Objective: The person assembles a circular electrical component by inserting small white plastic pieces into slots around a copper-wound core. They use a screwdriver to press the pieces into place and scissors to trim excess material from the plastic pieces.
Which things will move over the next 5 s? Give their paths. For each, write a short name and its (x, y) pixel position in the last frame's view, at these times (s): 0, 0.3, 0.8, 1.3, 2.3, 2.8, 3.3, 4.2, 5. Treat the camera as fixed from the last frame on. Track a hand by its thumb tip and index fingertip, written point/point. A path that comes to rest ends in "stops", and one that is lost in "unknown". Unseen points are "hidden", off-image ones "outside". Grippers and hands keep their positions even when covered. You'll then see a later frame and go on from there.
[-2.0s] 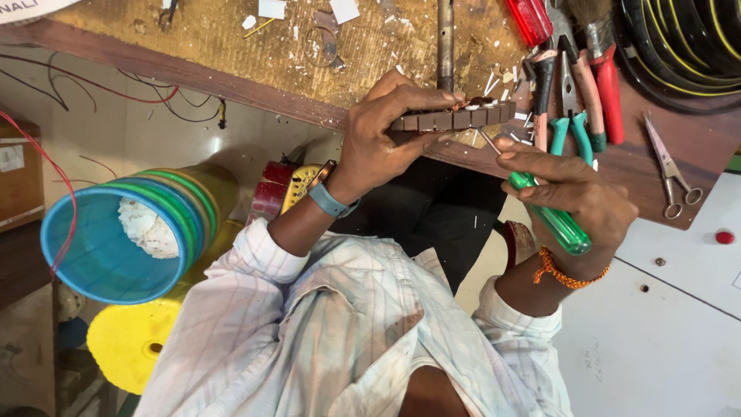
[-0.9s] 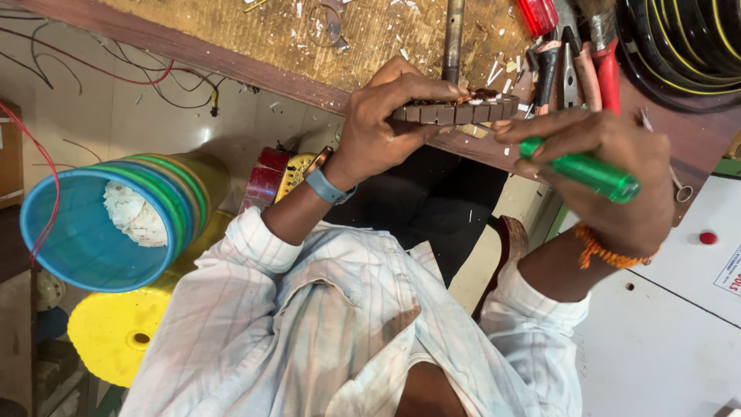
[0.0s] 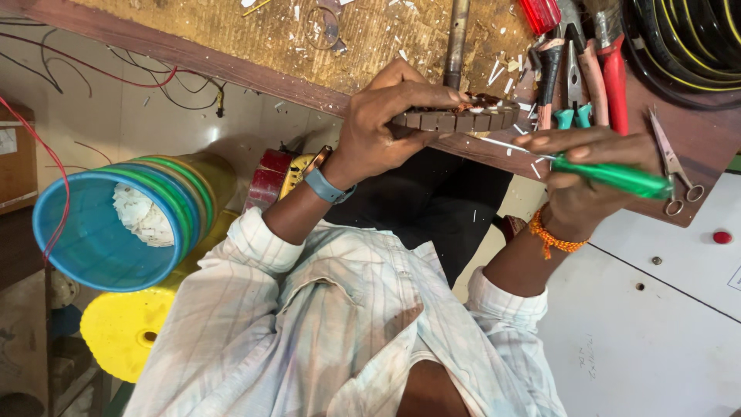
copper-wound circular stator core: (456, 118) (456, 113) (458, 106) (456, 119) (458, 113) (466, 113) (468, 107) (476, 88) (482, 109)
green-handled screwdriver: (582, 169) (556, 186) (520, 201) (560, 191) (632, 189) (611, 189) (580, 150) (519, 168) hidden
left hand: (445, 132)/(453, 95) (447, 127)/(456, 91) (451, 121)/(450, 90) (438, 125)/(456, 98) (446, 126)/(454, 93) (443, 126)/(460, 93) (456, 129)/(467, 82) (454, 110)/(469, 62) (443, 112)/(485, 72)
right hand: (563, 184)/(574, 149) (519, 175)/(534, 163) (495, 182)/(501, 180) (516, 162)/(532, 169) (602, 196)/(611, 168) (593, 201)/(610, 172) (541, 150)/(574, 125) (481, 124)/(511, 133) (526, 120)/(535, 69)

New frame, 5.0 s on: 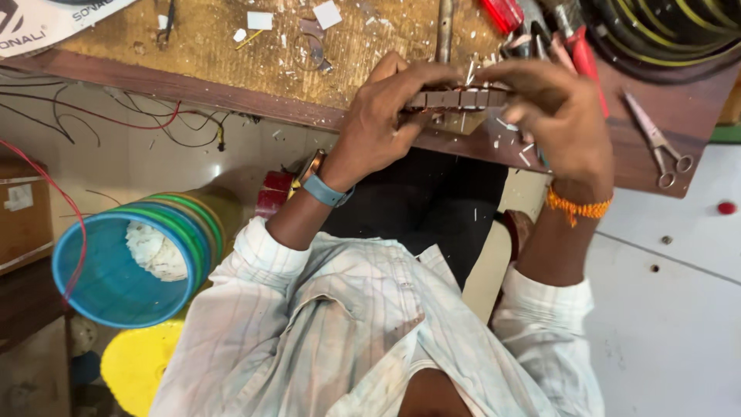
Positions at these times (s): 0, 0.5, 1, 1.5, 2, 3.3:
copper-wound circular stator core: (459, 100) (463, 108) (453, 102) (454, 90) (445, 38) (481, 45)
left hand: (427, 111)/(457, 67) (432, 116)/(456, 48) (442, 120)/(449, 39) (430, 104)/(435, 71) (262, 13)/outside unknown
right hand: (501, 105)/(501, 60) (474, 131)/(463, 77) (464, 122)/(462, 71) (462, 114)/(461, 58) (470, 24)/outside (603, 195)/(589, 182)

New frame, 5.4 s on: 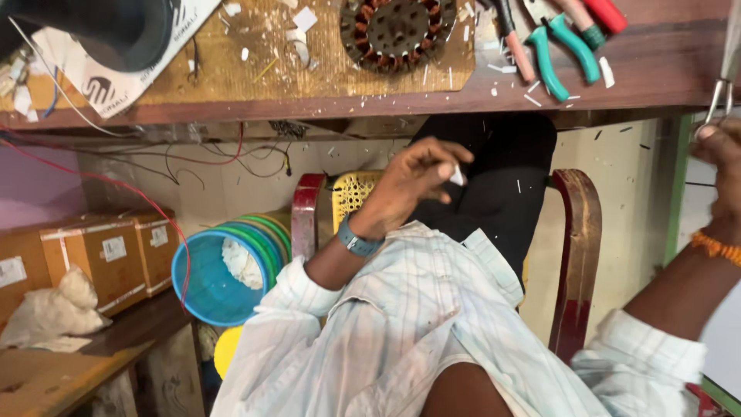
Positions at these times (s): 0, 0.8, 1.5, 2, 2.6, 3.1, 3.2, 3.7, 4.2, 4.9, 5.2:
steel scissors: (729, 67) (471, 196) (463, 189) (462, 194) (548, 145) (549, 189) (536, 202) (576, 203) (568, 177) (486, 173) (458, 191)
small white plastic piece: (457, 175) (467, 160) (455, 156) (452, 156) (452, 181) (456, 182) (458, 181) (465, 182) (474, 183) (458, 151) (451, 152)
left hand: (451, 167)/(453, 167) (465, 149)/(465, 146) (456, 144)/(454, 144) (453, 143)/(452, 146) (455, 184)/(455, 172) (464, 186)/(463, 175) (465, 185)/(464, 184) (474, 201)/(479, 189) (470, 191)/(482, 175) (452, 154)/(455, 134) (445, 146)/(446, 140)
right hand: (704, 142)/(731, 120) (451, 270)/(435, 225) (451, 259)/(442, 234) (458, 260)/(453, 251) (464, 181)/(478, 159) (463, 192)/(482, 176) (464, 193)/(481, 178) (476, 195)/(503, 169) (474, 192)/(494, 179) (448, 229)/(445, 196) (450, 273)/(431, 226)

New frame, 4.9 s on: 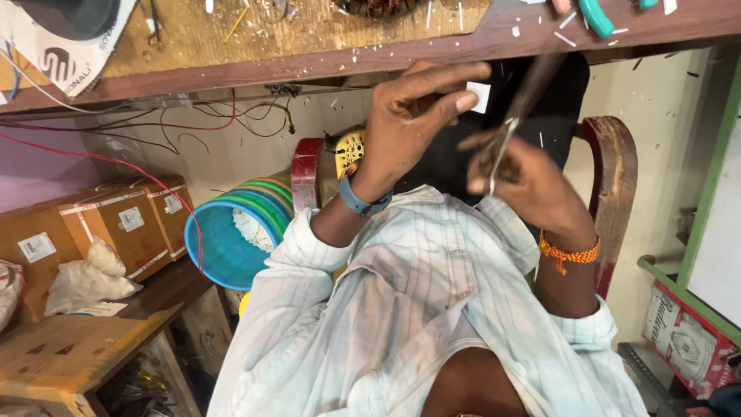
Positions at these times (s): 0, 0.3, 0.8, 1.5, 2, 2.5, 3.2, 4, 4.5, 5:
steel scissors: (513, 122) (479, 144) (473, 142) (472, 145) (633, 104) (631, 79) (483, 141) (483, 145) (581, 129) (618, 99)
small white plastic piece: (477, 96) (469, 97) (460, 96) (454, 103) (461, 95) (499, 136) (471, 101) (467, 104) (450, 80) (494, 140)
left hand: (470, 99)/(474, 72) (462, 89)/(464, 80) (455, 85)/(456, 84) (454, 85)/(454, 88) (443, 95)/(448, 91) (485, 139)/(492, 125) (462, 98)/(465, 93) (461, 95)/(465, 93) (442, 85)/(446, 80) (492, 148)/(500, 116)
right hand: (467, 189)/(464, 149) (469, 235)/(448, 182) (467, 226)/(451, 192) (472, 221)/(464, 203) (507, 169)/(524, 105) (508, 132)/(540, 104) (473, 232)/(458, 179) (476, 226)/(468, 195) (496, 195)/(496, 157) (500, 143)/(526, 117)

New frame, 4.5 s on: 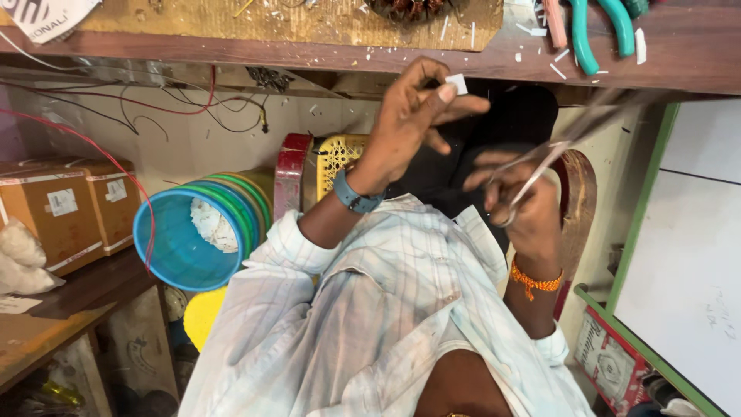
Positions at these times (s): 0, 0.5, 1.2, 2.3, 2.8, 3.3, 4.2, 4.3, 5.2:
steel scissors: (562, 145) (594, 122) (474, 159) (588, 157) (661, 87) outside stops
small white plastic piece: (456, 85) (489, 145) (466, 118) (455, 102) (449, 132) (453, 125) (457, 113) (459, 111) (504, 106)
left hand: (450, 88)/(451, 85) (488, 151)/(499, 122) (464, 108)/(465, 109) (450, 91)/(454, 91) (443, 123)/(444, 118) (446, 119)/(449, 112) (445, 107)/(455, 96) (446, 111)/(453, 101) (492, 117)/(496, 101)
right hand: (484, 197)/(484, 164) (495, 148)/(517, 128) (463, 240)/(450, 190) (571, 192)/(565, 164) (616, 144)/(616, 118) (457, 129)/(465, 115) (469, 119)/(476, 104) (472, 114)/(480, 100) (505, 103)/(513, 81)

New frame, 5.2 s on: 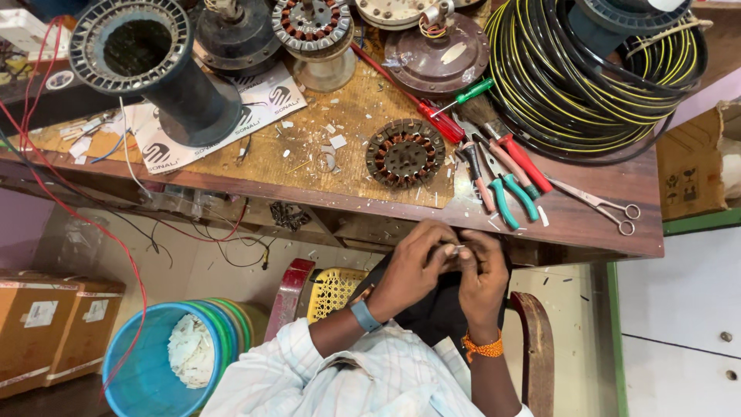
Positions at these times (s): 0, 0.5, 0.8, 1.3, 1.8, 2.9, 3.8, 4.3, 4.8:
copper-wound circular stator core: (405, 153) (405, 153) (405, 153) (405, 153) (405, 153) hidden (424, 169) (415, 154) (405, 155)
small white plastic piece: (459, 247) (440, 256) (438, 257) (444, 264) (450, 271) (490, 252) (430, 206) (432, 202) (450, 193)
left hand: (451, 249)/(452, 240) (434, 254)/(437, 255) (430, 256)/(432, 254) (426, 255)/(427, 248) (436, 278)/(443, 259) unknown
right hand: (461, 248)/(464, 236) (442, 259)/(447, 257) (443, 262)/(447, 256) (437, 255)/(436, 253) (453, 269)/(458, 271) (492, 248)/(498, 244) (436, 203)/(439, 204) (431, 201)/(443, 199) (446, 190)/(456, 188)

